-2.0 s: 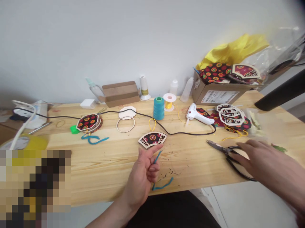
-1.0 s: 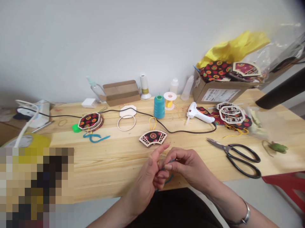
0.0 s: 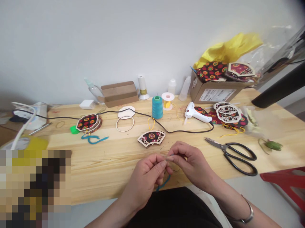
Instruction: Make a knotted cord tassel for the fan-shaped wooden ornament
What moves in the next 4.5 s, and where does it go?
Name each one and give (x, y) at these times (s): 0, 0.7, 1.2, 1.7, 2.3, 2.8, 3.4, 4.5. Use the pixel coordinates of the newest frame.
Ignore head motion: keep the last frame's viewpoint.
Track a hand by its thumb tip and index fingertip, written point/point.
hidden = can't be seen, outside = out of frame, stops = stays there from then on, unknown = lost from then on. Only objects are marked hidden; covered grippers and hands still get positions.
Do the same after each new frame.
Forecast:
teal thread bundle: (160, 186) (154, 179) (156, 174) (155, 166) (154, 162) (155, 163) (155, 165) (155, 166)
left hand: (167, 161)/(169, 169) (157, 152)/(162, 158) (164, 146)/(163, 156) (163, 138)/(161, 147) (159, 136)/(159, 142) (158, 139)/(160, 145) (160, 140)/(159, 149) (162, 143)/(161, 154)
right hand: (171, 154)/(171, 160) (180, 164)/(179, 171) (172, 145)/(170, 154) (168, 137)/(166, 142) (170, 133)/(170, 137) (160, 142)/(160, 139) (160, 139)/(163, 141) (160, 140)/(159, 136)

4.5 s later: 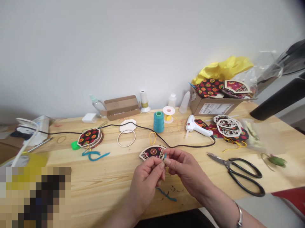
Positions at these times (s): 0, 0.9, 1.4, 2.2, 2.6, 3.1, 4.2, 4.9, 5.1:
teal thread bundle: (159, 189) (161, 186) (157, 166) (142, 153) (138, 159) (145, 163) (166, 169) (186, 147) (176, 179)
left hand: (166, 162)/(165, 174) (168, 165)/(173, 168) (155, 150)/(156, 147) (130, 148)/(129, 148) (120, 169)/(117, 183) (129, 180)/(124, 192) (166, 164)/(169, 165) (167, 165)/(167, 167) (171, 170)/(176, 186)
right hand: (164, 161)/(162, 154) (164, 161)/(168, 166) (157, 150)/(146, 144) (160, 148)/(159, 156) (165, 122)/(160, 126) (186, 47)/(180, 57) (161, 162)/(167, 166) (191, 140)/(197, 148) (179, 177)/(178, 186)

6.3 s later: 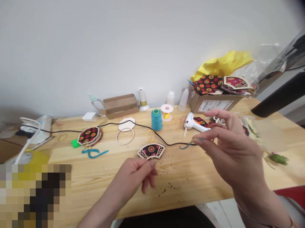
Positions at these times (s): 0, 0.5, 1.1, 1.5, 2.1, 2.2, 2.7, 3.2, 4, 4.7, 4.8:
teal thread bundle: (192, 143) (167, 178) (159, 180) (153, 183) (152, 179) (152, 177) (156, 176) (156, 173) (162, 167) (145, 192) (146, 192)
left hand: (159, 161)/(159, 177) (169, 168)/(173, 181) (164, 161)/(162, 164) (163, 164)/(161, 175) (157, 176)/(157, 186) (156, 174)/(157, 184) (158, 176)/(157, 187) (156, 172)/(160, 180) (164, 168)/(169, 161) (158, 163)/(159, 170) (157, 162)/(159, 168)
right hand: (197, 137)/(196, 142) (177, 183)/(170, 194) (162, 227)/outside (177, 169)/(163, 144) (180, 138)/(176, 141) (184, 132)/(178, 130) (161, 171)/(158, 177) (168, 157)/(168, 163) (168, 164)/(169, 173) (220, 154)/(218, 152) (233, 164)/(231, 160)

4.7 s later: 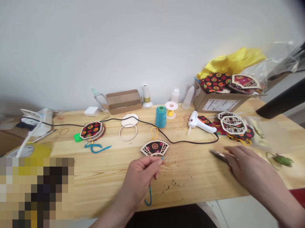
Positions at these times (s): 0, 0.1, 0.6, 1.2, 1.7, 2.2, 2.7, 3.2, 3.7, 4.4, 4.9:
teal thread bundle: (150, 189) (151, 188) (150, 188) (147, 188) (152, 189) (153, 190) (150, 187) (153, 183) (155, 179) (157, 183) (161, 180)
black-handled scissors: (227, 160) (234, 165) (233, 164) (184, 181) (182, 175) (183, 175) (189, 197) (233, 165) stops
left hand: (163, 160)/(164, 167) (162, 159)/(164, 165) (159, 158)/(162, 159) (154, 158)/(157, 161) (159, 162)/(163, 162) (160, 162)/(163, 164) (154, 155)/(155, 160) (145, 151)/(161, 155) (141, 156)/(157, 145) (152, 159)/(163, 151) (167, 170)/(171, 175)
right hand: (225, 154)/(223, 151) (237, 164)/(235, 160) (237, 173)/(232, 164) (183, 202)/(188, 198) (174, 190)/(186, 190) (176, 189)/(185, 192) (195, 214)/(201, 207) (238, 171)/(238, 170) (163, 180)/(158, 160) (164, 169)/(166, 173) (168, 165)/(169, 175)

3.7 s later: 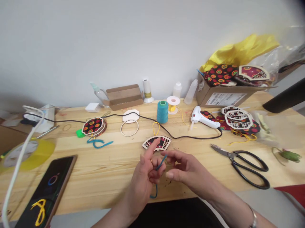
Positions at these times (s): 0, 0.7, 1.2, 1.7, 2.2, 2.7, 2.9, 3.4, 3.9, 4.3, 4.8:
teal thread bundle: (157, 174) (159, 177) (163, 175) (157, 185) (156, 184) (157, 184) (158, 182) (158, 178) (158, 179) (158, 180) (159, 182)
left hand: (142, 151)/(159, 140) (154, 154)/(164, 146) (169, 165)/(173, 170) (165, 162)/(165, 172) (162, 160)/(162, 169) (162, 158)/(162, 167) (162, 156)/(164, 162) (164, 155)/(165, 151) (164, 157)/(164, 152) (165, 157)/(165, 154) (166, 158)/(168, 159)
right hand: (165, 175)/(160, 155) (166, 164)/(168, 167) (170, 160)/(171, 169) (186, 141)/(184, 145) (178, 146)/(177, 150) (180, 147)/(178, 151) (174, 151)/(174, 156) (165, 156)/(169, 168) (166, 156)/(168, 166) (164, 157)/(169, 166) (169, 157)/(166, 152)

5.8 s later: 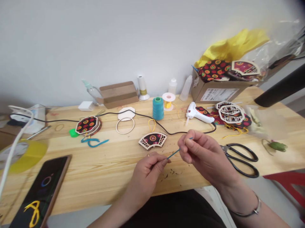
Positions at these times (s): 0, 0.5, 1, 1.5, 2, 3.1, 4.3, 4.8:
teal thread bundle: (174, 153) (194, 143) (167, 168) (163, 175) (161, 180) (157, 178) (157, 176) (155, 176)
black-handled scissors: (229, 152) (229, 152) (229, 152) (229, 152) (229, 152) (229, 152) (184, 170) (186, 171)
left hand: (167, 160)/(171, 163) (163, 161)/(169, 163) (174, 171)/(172, 184) (166, 158)/(169, 167) (164, 156)/(167, 160) (158, 153)/(163, 159) (160, 156)/(160, 164) (156, 154)/(160, 160)
right hand: (185, 140)/(189, 146) (203, 140)/(206, 145) (174, 203)/(165, 210) outside outside (235, 158)/(232, 153) (181, 185)/(189, 184) (187, 181)/(191, 183)

